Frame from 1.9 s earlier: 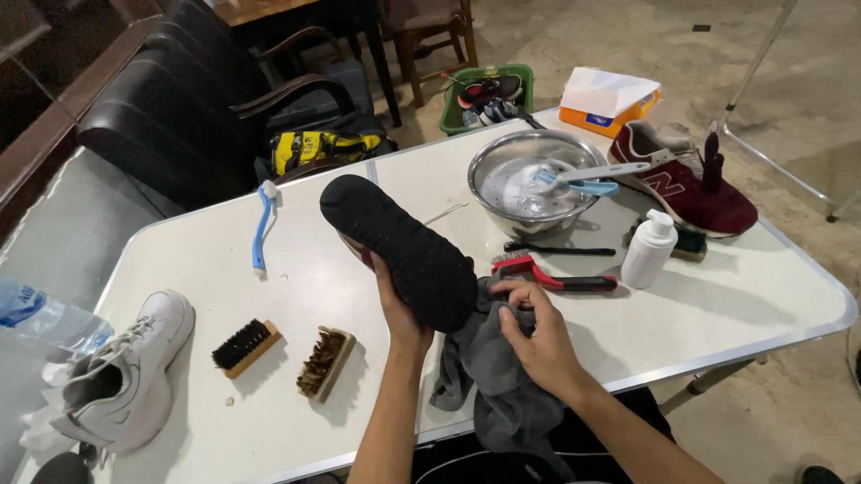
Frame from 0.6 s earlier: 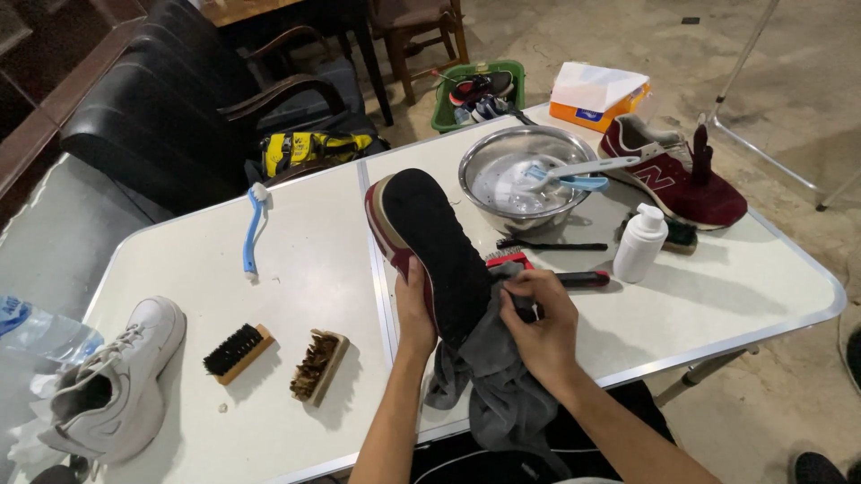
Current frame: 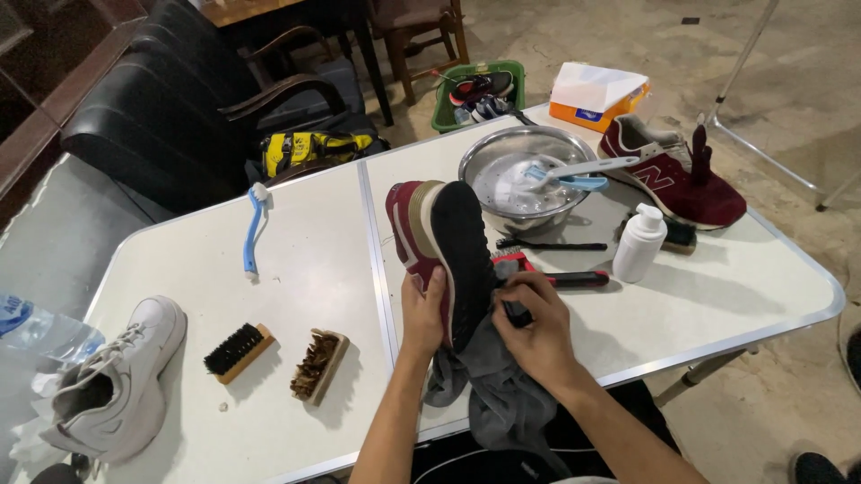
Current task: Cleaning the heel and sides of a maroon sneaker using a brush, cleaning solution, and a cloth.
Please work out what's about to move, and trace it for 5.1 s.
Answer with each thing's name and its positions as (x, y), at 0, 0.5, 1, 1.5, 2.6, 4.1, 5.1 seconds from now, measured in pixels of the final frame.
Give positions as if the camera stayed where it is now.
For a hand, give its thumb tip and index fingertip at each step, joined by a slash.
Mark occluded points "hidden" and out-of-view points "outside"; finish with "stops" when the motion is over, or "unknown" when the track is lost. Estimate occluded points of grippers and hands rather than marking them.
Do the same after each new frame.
maroon sneaker with black sole: (441, 261) (434, 258) (437, 256) (422, 257) (409, 258) (483, 235) (471, 283)
left hand: (439, 258)/(447, 262) (424, 253)/(440, 260) (433, 253)/(447, 257) (403, 248)/(425, 247) (380, 252)/(409, 234) (426, 255)/(442, 252) (360, 262)/(450, 278)
right hand: (496, 296)/(498, 295) (497, 296)/(493, 292) (497, 294)/(495, 291) (482, 310)/(485, 307) (488, 307)/(490, 303) (504, 311)/(520, 249) (504, 252)/(504, 257)

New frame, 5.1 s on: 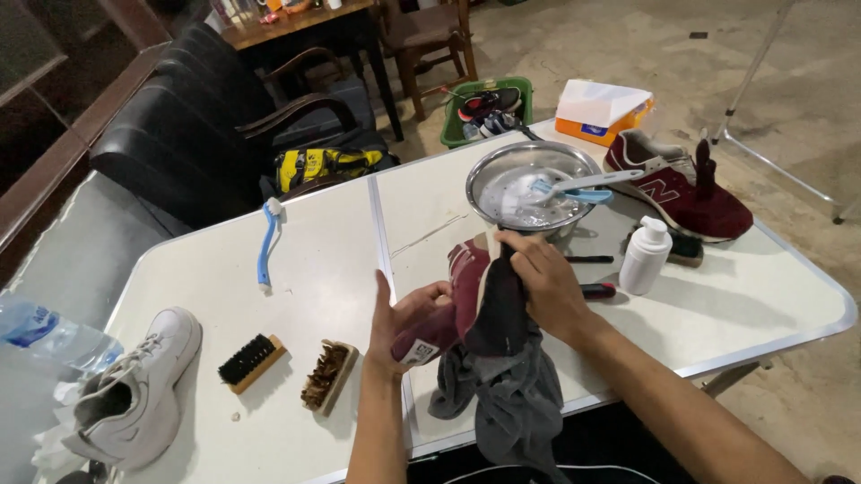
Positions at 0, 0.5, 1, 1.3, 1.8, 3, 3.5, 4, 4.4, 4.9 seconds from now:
maroon sneaker with black sole: (478, 296) (450, 283) (431, 281) (405, 251) (450, 282) (452, 283) (456, 284) (454, 284) (455, 291) (441, 281)
gray cloth: (504, 391) (505, 383) (503, 380) (457, 385) (458, 398) stops
white foam cleaner bottle: (644, 257) (644, 257) (644, 257) (644, 257) (640, 253) (525, 352) (524, 309) (617, 249) (602, 259) (602, 259)
thin black brush: (579, 259) (579, 259) (579, 259) (579, 259) (579, 259) (579, 259) (579, 259) (579, 259) (539, 260) (543, 246)
left hand: (371, 275)/(457, 291) (450, 281)/(414, 267) (425, 265)/(419, 261) (399, 246)/(383, 230) (446, 268)/(438, 252) (461, 275)/(443, 251) (476, 282)/(451, 256) (468, 279)/(446, 261) (460, 280)/(440, 268) (450, 271)/(429, 256)
right hand: (510, 266)/(511, 270) (498, 290)/(493, 269) (484, 332)/(477, 301) (441, 324)/(431, 295) (604, 262)/(643, 219) (534, 366)/(502, 337) (524, 330)/(503, 292) (595, 247)/(624, 226) (558, 274)/(553, 256) (556, 264)/(559, 259)

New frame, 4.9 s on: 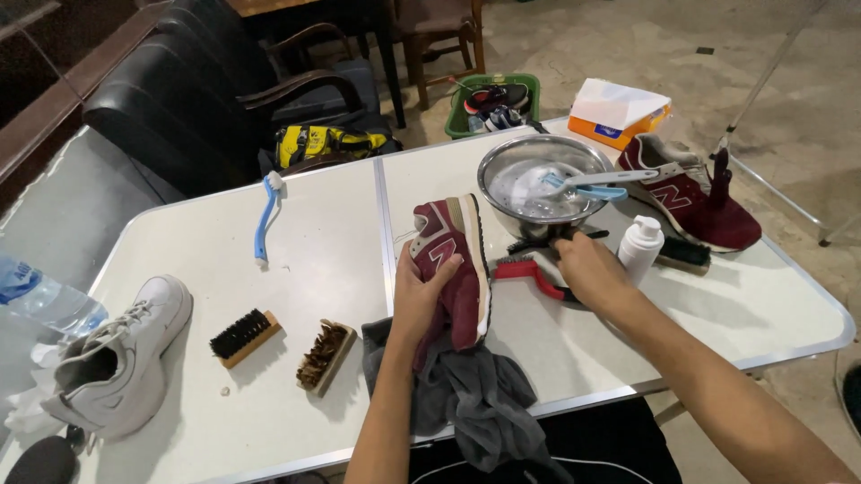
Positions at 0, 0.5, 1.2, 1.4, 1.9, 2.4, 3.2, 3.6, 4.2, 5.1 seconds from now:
maroon sneaker with black sole: (453, 269) (454, 269) (458, 273) (462, 274) (465, 274) (469, 276) (474, 279) stops
thin black brush: (554, 242) (553, 258) (572, 278) (557, 307) (556, 300) (553, 285) (550, 282) (541, 290) (548, 256) (546, 280)
left hand: (464, 259)/(441, 243) (471, 260)/(444, 244) (476, 267)/(451, 246) (479, 267)/(454, 246) (486, 267)/(463, 243) (490, 271)/(467, 247) (495, 275)/(473, 253) (501, 281)/(477, 258) (497, 283)/(476, 258) (496, 276)/(476, 253)
right hand: (563, 261)/(566, 257) (569, 256)/(573, 259) (549, 282)/(549, 279) (513, 336)/(534, 327) (511, 329)/(531, 324) (511, 316)/(535, 309) (510, 319)/(533, 309) (510, 324)/(532, 317) (514, 290)/(536, 282) (509, 314)/(533, 306)

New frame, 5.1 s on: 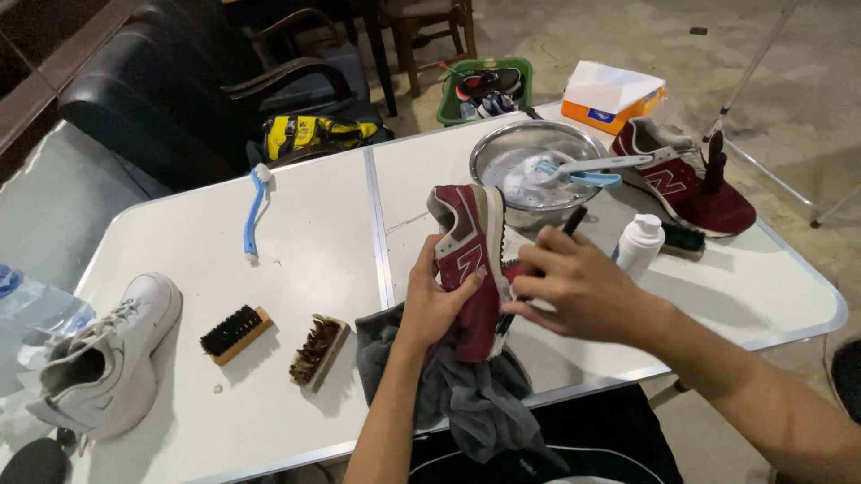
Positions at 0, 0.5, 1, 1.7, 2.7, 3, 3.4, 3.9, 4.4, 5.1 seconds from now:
maroon sneaker with black sole: (471, 270) (468, 270) (469, 269) (483, 278) (454, 261) (416, 248) (397, 239) (408, 240) (425, 244) (403, 248)
gray cloth: (459, 384) (459, 384) (459, 384) (459, 384) (459, 384) (459, 384) (458, 375) (474, 331) (451, 355) (454, 354)
thin black brush: (542, 270) (549, 274) (533, 286) (531, 236) (538, 269) (546, 247) (529, 242) stops
left hand: (491, 267)/(470, 243) (493, 269)/(470, 244) (492, 271)/(469, 244) (501, 285)/(484, 252) (467, 261)/(443, 241) (428, 241)/(397, 232) (399, 238)/(371, 235) (432, 248)/(399, 239) (447, 252)/(424, 241) (402, 241)/(380, 236)
right hand: (505, 306)/(529, 297) (508, 309)/(530, 303) (500, 320)/(521, 314) (508, 276)/(523, 264) (506, 294)/(522, 290) (531, 251)/(529, 246) (488, 355)/(492, 351) (500, 213)/(501, 217) (462, 259)/(473, 262) (450, 342)/(460, 343)

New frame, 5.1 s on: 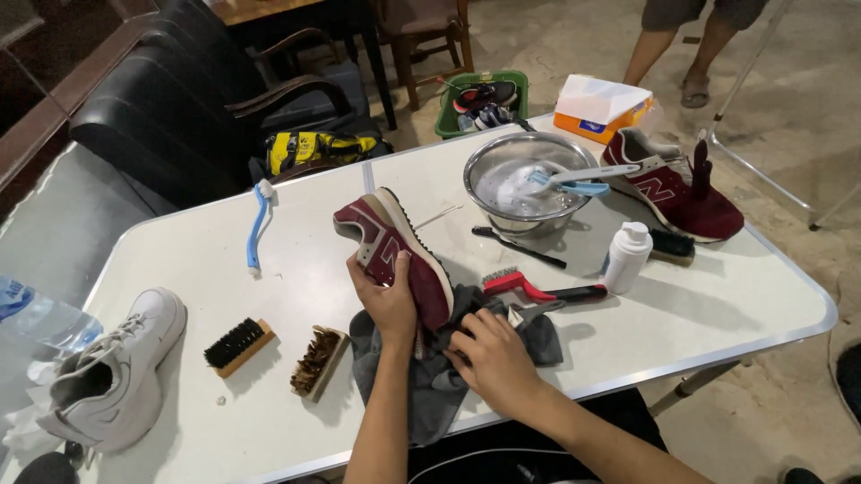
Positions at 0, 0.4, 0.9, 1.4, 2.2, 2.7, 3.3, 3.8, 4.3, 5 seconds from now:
maroon sneaker with black sole: (400, 258) (430, 270) (452, 277) (455, 279) (450, 283) (451, 284) (444, 282) (447, 286) (447, 288) (455, 288)
gray cloth: (449, 359) (423, 377) stops
white foam cleaner bottle: (626, 258) (626, 258) (534, 284) (496, 264) (592, 238) (567, 235) stops
thin black brush: (521, 247) (521, 247) (521, 247) (521, 247) (521, 247) (522, 247) (516, 240) (518, 190) (526, 175) (526, 198)
left hand: (398, 251)/(377, 247) (430, 265)/(414, 246) (461, 276)/(440, 253) (461, 279)/(442, 254) (462, 264)/(447, 255) (468, 269)/(448, 260) (453, 267)/(420, 247) (454, 262)/(427, 275) (453, 265)/(444, 240) (457, 255)/(451, 248)
right hand: (447, 349)/(457, 349) (592, 259)/(657, 226) (541, 315)/(532, 254) (518, 283)/(489, 249) (582, 234)/(623, 188) (532, 280)/(528, 256) (536, 250)/(529, 240) (541, 191)/(541, 194) (535, 177)/(542, 179) (507, 225)/(547, 200)

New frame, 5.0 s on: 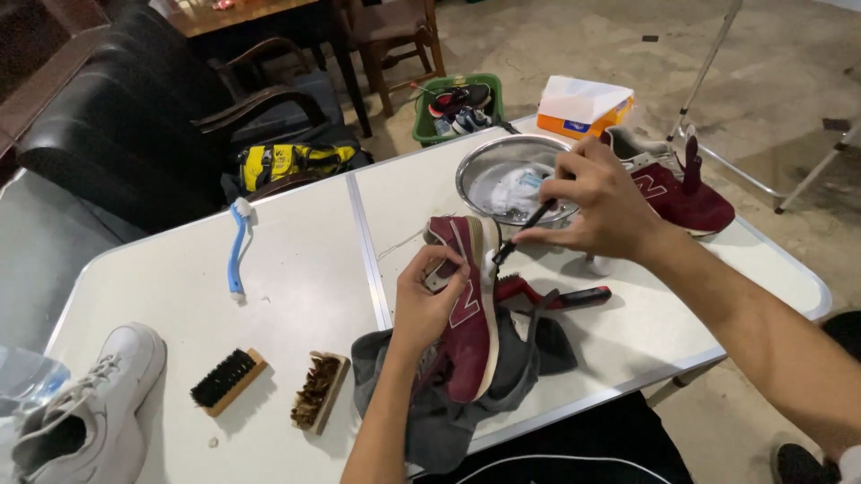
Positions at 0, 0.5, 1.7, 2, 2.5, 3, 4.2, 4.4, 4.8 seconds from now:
maroon sneaker with black sole: (465, 305) (472, 312) (475, 318) stops
thin black brush: (543, 210) (525, 234) (528, 245) (530, 242) (538, 237) (529, 251) (538, 220) (529, 234) (543, 200)
left hand: (465, 270)/(459, 264) (470, 275)/(464, 270) (471, 279)/(461, 243) (467, 276)/(451, 233) (473, 280)/(452, 233) (473, 279)/(456, 235) (480, 284)/(460, 235) (476, 284)/(452, 241) (469, 280)/(451, 241)
right hand: (515, 236)/(554, 207) (497, 272)/(522, 241) (501, 285)/(520, 256) (505, 276)/(527, 252) (511, 275)/(535, 245) (501, 283)/(529, 255) (506, 249)/(537, 225) (498, 268)/(527, 242) (508, 224)/(536, 203)

